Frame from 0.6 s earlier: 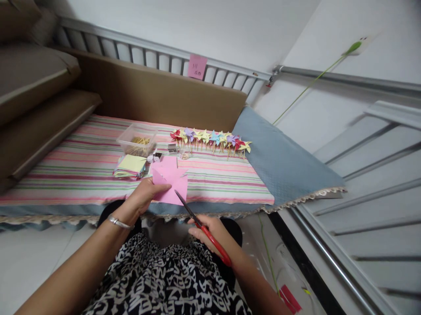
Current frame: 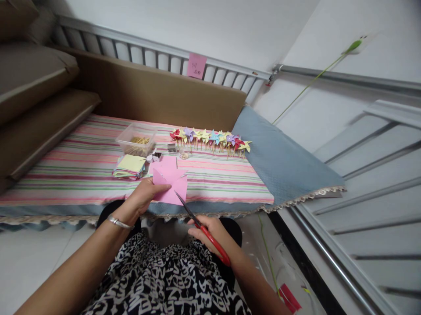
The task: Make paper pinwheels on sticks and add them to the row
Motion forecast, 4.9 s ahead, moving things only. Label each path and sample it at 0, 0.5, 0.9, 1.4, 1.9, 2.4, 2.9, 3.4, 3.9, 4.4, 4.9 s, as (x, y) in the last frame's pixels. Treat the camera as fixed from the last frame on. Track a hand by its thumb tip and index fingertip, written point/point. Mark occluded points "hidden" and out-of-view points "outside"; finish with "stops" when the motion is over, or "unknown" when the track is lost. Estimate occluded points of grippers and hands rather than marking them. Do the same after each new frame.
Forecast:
red-handled scissors: (203, 228) (203, 234) (210, 216) (207, 172) stops
pink pinwheel paper: (170, 186) (164, 180) (150, 174) (167, 153) (172, 149) (172, 153) (167, 148) (166, 148) (170, 150) stops
left hand: (173, 186)/(172, 181) (168, 182)/(166, 175) (153, 174)/(150, 169) (168, 151)/(165, 148) (173, 147)/(173, 147) (174, 150)/(174, 150) (167, 148)/(169, 146) (166, 149)/(167, 146) (170, 150)/(169, 151) stops
right hand: (189, 231)/(188, 227) (197, 237)/(193, 233) (203, 214)/(201, 206) (208, 173)/(209, 168) (187, 143)/(183, 146) (177, 150)/(176, 150) (171, 153)/(168, 150) (169, 155)/(165, 155) (172, 153)/(171, 154) (174, 153)/(174, 154) (176, 151)/(177, 148)

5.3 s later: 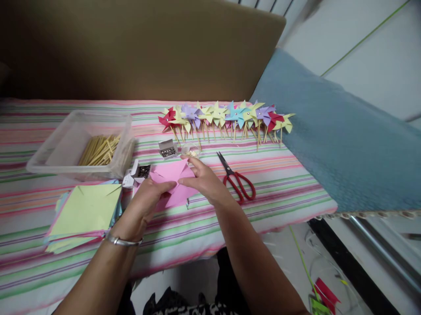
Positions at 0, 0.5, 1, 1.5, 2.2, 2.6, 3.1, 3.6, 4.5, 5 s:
pink pinwheel paper: (174, 181) (176, 180) (175, 176) (175, 176) (174, 176) (158, 170) (151, 169) (152, 170) (166, 174) (168, 174)
left hand: (180, 182)/(175, 179) (169, 172)/(171, 173) (162, 168)/(167, 169) (159, 164)/(165, 169) (177, 176)/(174, 175) (162, 171)/(155, 173) (156, 170)/(150, 170) (158, 170)/(153, 170) (171, 176)/(165, 182) (172, 176)/(166, 181)
right hand: (179, 180)/(179, 158) (180, 178)/(179, 159) (179, 182)/(177, 161) (180, 183)/(177, 161) (177, 176)/(177, 160) (180, 173)/(176, 156) (173, 183)/(164, 182) (171, 185)/(167, 184) (171, 177)/(172, 179) (173, 177)/(174, 179)

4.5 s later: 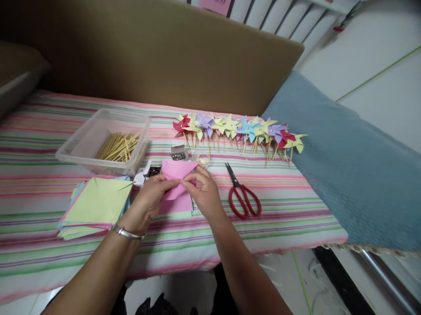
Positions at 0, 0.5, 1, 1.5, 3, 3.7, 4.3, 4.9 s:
pink pinwheel paper: (178, 178) (180, 178) (186, 188) (190, 193) (167, 171) (164, 172) (167, 175) (175, 180)
left hand: (183, 181)/(177, 185) (184, 180)/(178, 184) (185, 191)/(184, 194) (188, 196)/(190, 192) (169, 171)/(162, 171) (165, 172)/(160, 170) (170, 176)/(163, 177) (179, 182)/(175, 182)
right hand: (183, 182)/(183, 183) (184, 182)/(185, 183) (190, 188)/(188, 169) (190, 194)/(184, 172) (194, 177)/(191, 162) (185, 184)/(174, 177) (178, 186)/(175, 187) (181, 181)/(181, 183)

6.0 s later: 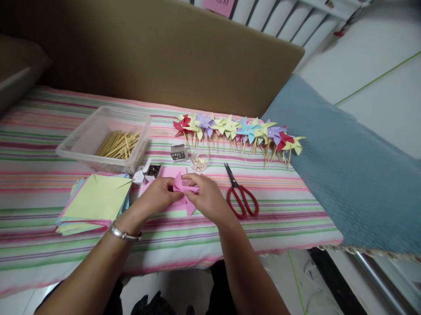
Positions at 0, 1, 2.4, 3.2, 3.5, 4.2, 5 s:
pink pinwheel paper: (185, 191) (182, 176) (165, 173) (173, 180) (173, 181) stops
left hand: (184, 195)/(185, 195) (183, 178)/(167, 159) (169, 174)/(163, 172) (178, 181)/(168, 186) (179, 182)/(170, 184) (179, 180)/(172, 182) (179, 183)/(180, 179)
right hand: (187, 191)/(178, 179) (187, 180)/(186, 166) (182, 183)/(176, 184) (179, 182)/(178, 184) (180, 181)/(179, 184) (182, 181)/(184, 178) (176, 184)/(179, 185)

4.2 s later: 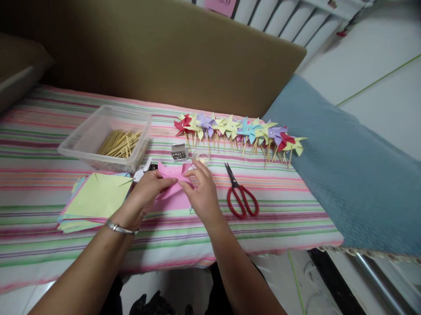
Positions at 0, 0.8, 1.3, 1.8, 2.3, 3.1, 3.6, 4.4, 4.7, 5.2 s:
pink pinwheel paper: (176, 179) (177, 181) (94, 142) (37, 139) (41, 137) (61, 138) (64, 139) (67, 139) (65, 139) (63, 138)
left hand: (179, 179)/(173, 182) (179, 182)/(181, 178) (102, 147)/(101, 150) (44, 140)/(44, 150) (46, 138)/(48, 144) (67, 139)/(60, 145) (71, 139)/(63, 146) (70, 140)/(68, 149) (70, 140)/(66, 151) (66, 140)/(65, 144)
right hand: (183, 180)/(184, 177) (177, 183)/(180, 184) (185, 180)/(185, 177) (154, 170)/(154, 173) (150, 171)/(155, 170) (147, 174)/(151, 171) (149, 172)/(152, 171) (157, 165)/(157, 167) (157, 167)/(156, 171) (149, 171)/(152, 172)

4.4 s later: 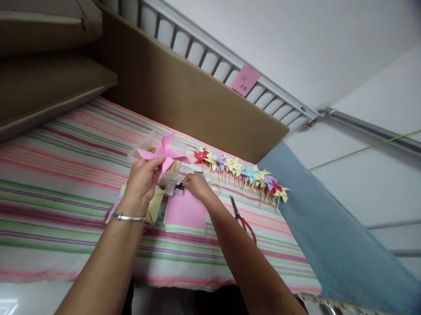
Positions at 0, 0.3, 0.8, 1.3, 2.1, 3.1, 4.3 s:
pink pinwheel paper: (164, 156) (164, 155) (165, 155) (166, 155) (205, 184) (211, 198) (212, 199)
small metal thumbtack: hidden hidden hidden hidden (228, 197) (214, 200) (215, 202)
left hand: (168, 157)/(161, 162) (169, 157)/(160, 162) (168, 157)/(162, 158) (169, 157)/(162, 159) (207, 187)/(199, 190) (216, 199)/(214, 198) (217, 200)/(215, 198)
right hand: (186, 184)/(183, 186) (185, 185)/(182, 189) (177, 188)/(177, 189) (181, 185)/(178, 188) (229, 199)/(229, 199) (216, 203)/(213, 202) (216, 203)/(215, 203)

